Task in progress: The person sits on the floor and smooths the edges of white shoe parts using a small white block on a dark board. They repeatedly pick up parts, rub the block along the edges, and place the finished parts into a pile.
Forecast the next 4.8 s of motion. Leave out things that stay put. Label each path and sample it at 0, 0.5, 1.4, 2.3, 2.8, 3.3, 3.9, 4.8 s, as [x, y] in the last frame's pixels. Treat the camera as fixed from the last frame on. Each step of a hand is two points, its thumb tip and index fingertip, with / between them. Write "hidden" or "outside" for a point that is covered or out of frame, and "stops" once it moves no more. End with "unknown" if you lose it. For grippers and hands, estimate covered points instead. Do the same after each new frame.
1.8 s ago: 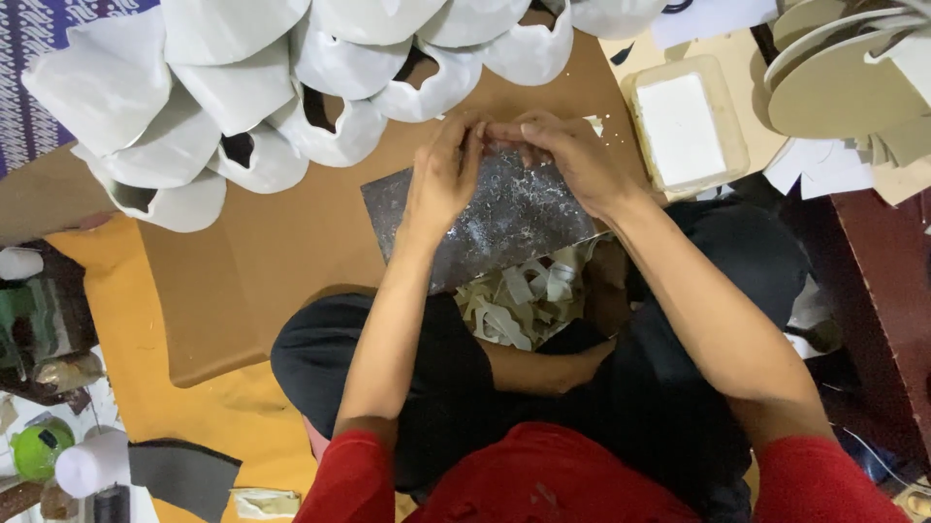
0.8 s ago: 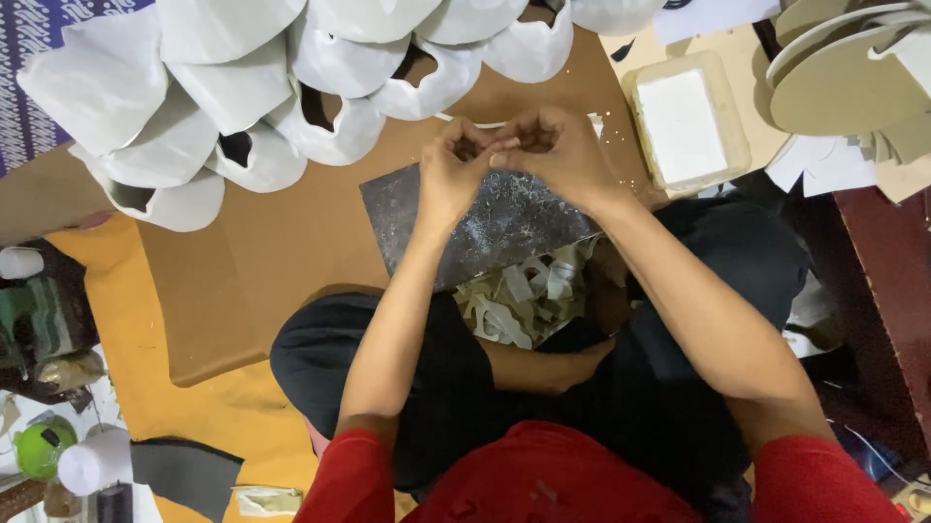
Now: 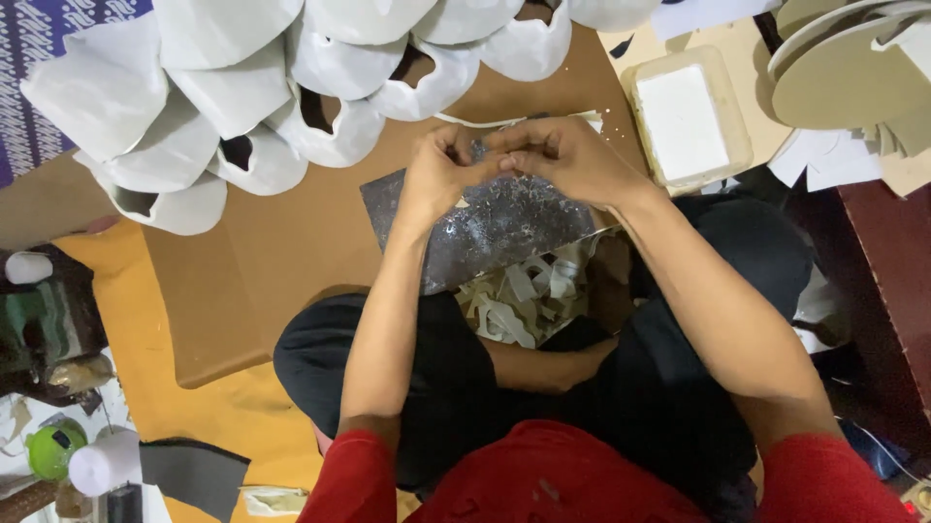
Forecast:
left hand: [501, 169]/[465, 168] [497, 143]/[516, 142] [489, 153]/[495, 149] [503, 139]/[513, 155] [495, 143]/[511, 139] [481, 128]/[511, 106] [528, 188]/[529, 184] [527, 190]/[529, 181]
right hand: [506, 154]/[489, 148] [527, 122]/[520, 82] [555, 104]/[549, 60] [481, 163]/[488, 140] [503, 124]/[495, 107] [504, 155]/[521, 145] [512, 149]/[516, 100] [673, 18]/[655, 33]

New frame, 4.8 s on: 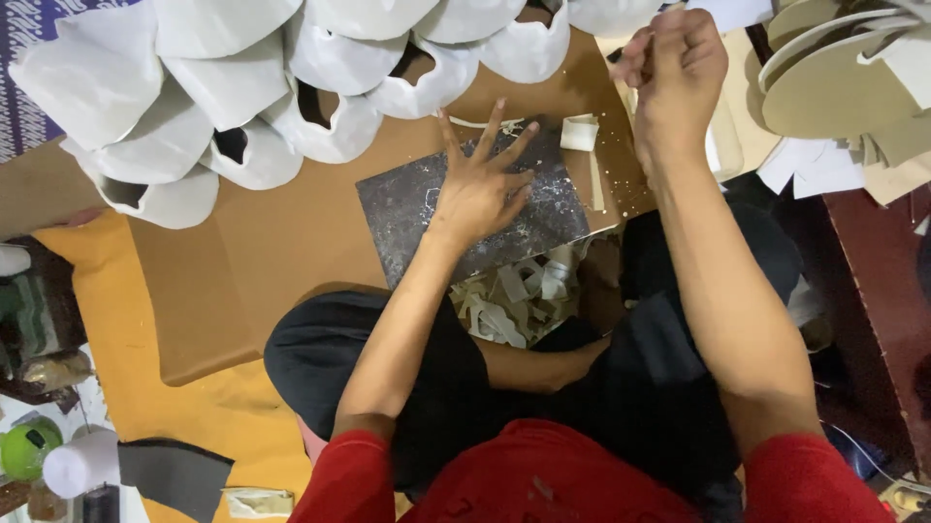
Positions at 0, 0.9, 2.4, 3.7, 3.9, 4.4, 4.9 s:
left hand: [526, 187]/[528, 179] [525, 203]/[536, 196] [466, 133]/[506, 127] [551, 183]/[560, 148] [487, 122]/[483, 110] [474, 149]/[487, 149] [488, 138]/[503, 180]
right hand: [675, 17]/[657, 32] [546, 89]/[544, 104] [503, 149]/[484, 143] [581, 68]/[548, 89] [524, 144]/[525, 130] [543, 128]/[548, 125] [578, 105]/[587, 118]

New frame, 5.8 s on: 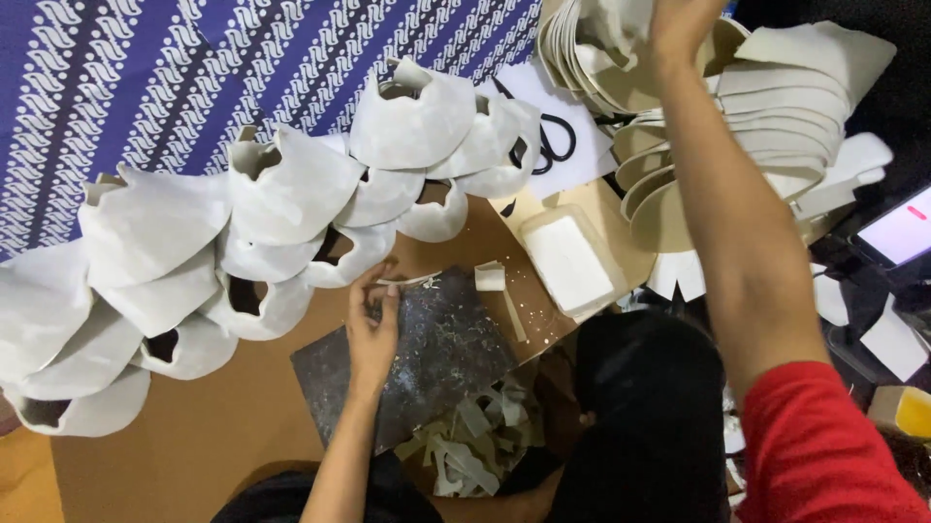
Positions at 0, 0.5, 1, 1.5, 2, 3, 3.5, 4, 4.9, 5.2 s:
white fabric shoe upper: hidden [347, 220] [414, 391] [421, 405] [436, 465] [379, 460] [384, 334] [348, 346] [408, 301] [410, 299]
left hand: [396, 293]/[384, 269] [399, 308]/[368, 252] [406, 416]/[391, 363] [410, 404]/[410, 350] [456, 410]/[459, 398] [408, 437]/[403, 403] [362, 316]/[361, 301] [329, 322]/[324, 318] [393, 300]/[345, 268] [433, 324]/[378, 307]

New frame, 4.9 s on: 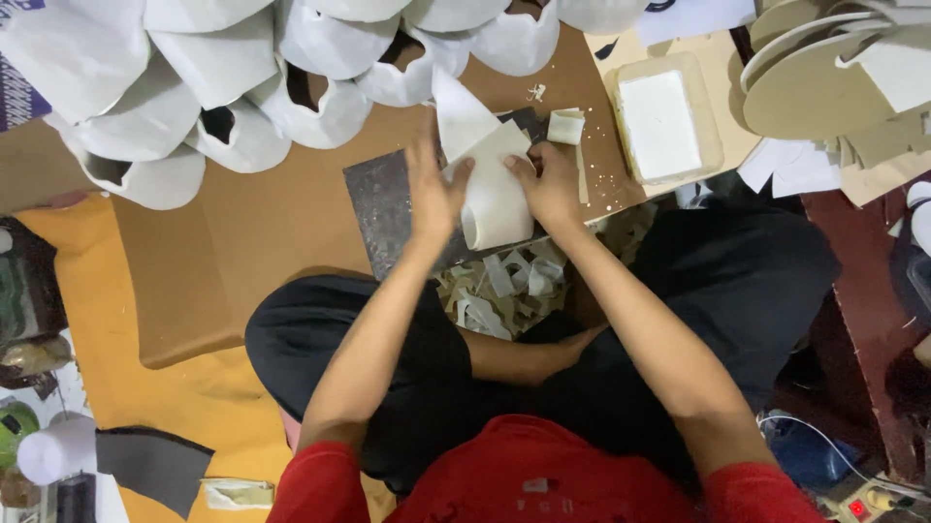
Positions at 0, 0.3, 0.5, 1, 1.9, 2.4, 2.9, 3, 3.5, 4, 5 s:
white fabric shoe upper: [483, 167] [484, 167] [487, 159] [491, 168] [486, 150] [501, 163] [501, 160] [506, 161] [497, 158] [493, 166] [494, 157]
small white block: [566, 126] [566, 126] [566, 126] [566, 126] [566, 126] [569, 132] [657, 52] [703, 41] [666, 66] [608, 99] [648, 118]
thin cream strip: [582, 177] [582, 177] [582, 177] [582, 177] [582, 177] [582, 177] [605, 105] [597, 105] [562, 104] [534, 103] [534, 103]
left hand: [470, 160]/[427, 111] [506, 197]/[450, 168] [488, 179]/[432, 144] [482, 141]/[468, 147] [522, 189]/[535, 146] [544, 205]/[545, 157] [543, 205]/[542, 160] [536, 217]/[533, 164] [533, 228]/[516, 170] [511, 212]/[504, 182] [510, 231]/[479, 191]
right hand: [509, 156]/[528, 156] [516, 151]/[528, 159] [512, 179]/[534, 153] [527, 170]/[540, 167] [527, 194]/[536, 192] [582, 123]/[579, 111] [651, 69]/[671, 44] [692, 64]/[715, 53] [663, 68]/[681, 65] [612, 98]/[628, 88] [639, 141]/[660, 128]

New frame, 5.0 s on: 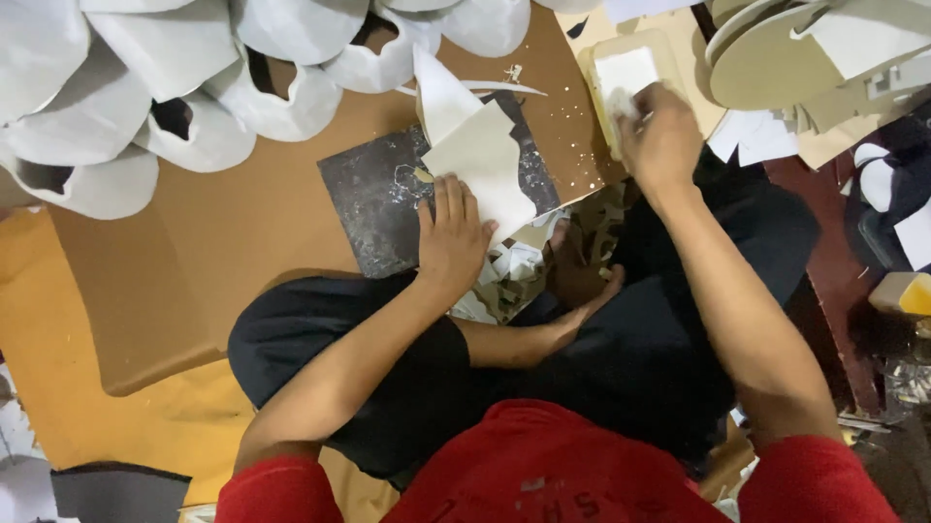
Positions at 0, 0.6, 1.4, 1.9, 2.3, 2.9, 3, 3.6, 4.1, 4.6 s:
small white block: [624, 105] [470, 148] [482, 173] [506, 173] [524, 177] [541, 175] [495, 207] [551, 207] [505, 200] [485, 182]
left hand: [493, 223]/[460, 184] [503, 242]/[464, 190] [510, 250]/[466, 202] [507, 254]/[462, 206] [497, 258]/[460, 206] [499, 250]/[459, 199] stops
right hand: [616, 128]/[635, 115] [467, 149]/[467, 134] [488, 164]/[488, 155] [499, 172]/[501, 168] [518, 180]/[517, 176] [527, 195]/[532, 177] [499, 216]/[499, 199] [550, 216]/[552, 213] [511, 201]/[505, 194] [485, 176]/[488, 173]

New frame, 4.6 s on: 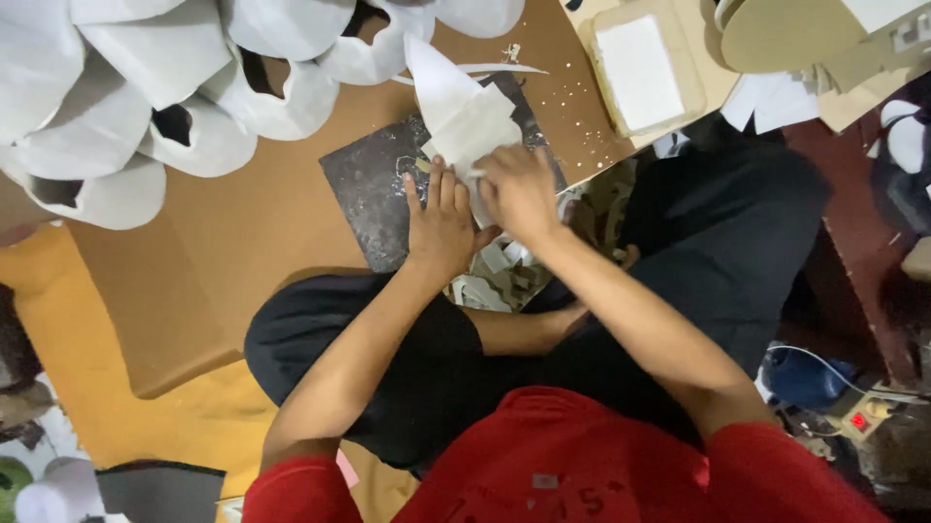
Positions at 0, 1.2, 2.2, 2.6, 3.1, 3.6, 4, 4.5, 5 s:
white fabric shoe upper: [468, 131] [471, 144] [491, 149] [487, 145] [492, 143] [492, 141] [487, 129] [480, 122] [477, 119]
small white block: [483, 174] [496, 121] [428, 172] [452, 177] [453, 196] [452, 207] [468, 216] [480, 209] [544, 187]
left hand: [498, 237]/[456, 189] [445, 142]/[469, 130] [455, 106]/[475, 128] [459, 93]/[467, 119] [465, 123]/[463, 143] [478, 163]/[476, 135] [475, 162]/[471, 114] [482, 184]/[485, 164] [486, 218]/[490, 151]
right hand: [483, 168]/[486, 165] [500, 131]/[503, 115] [433, 166]/[435, 166] [449, 178]/[451, 182] [456, 204]/[452, 195] [458, 214]/[460, 213] [479, 230]/[471, 213] [487, 223]/[478, 213] [539, 186]/[539, 174]

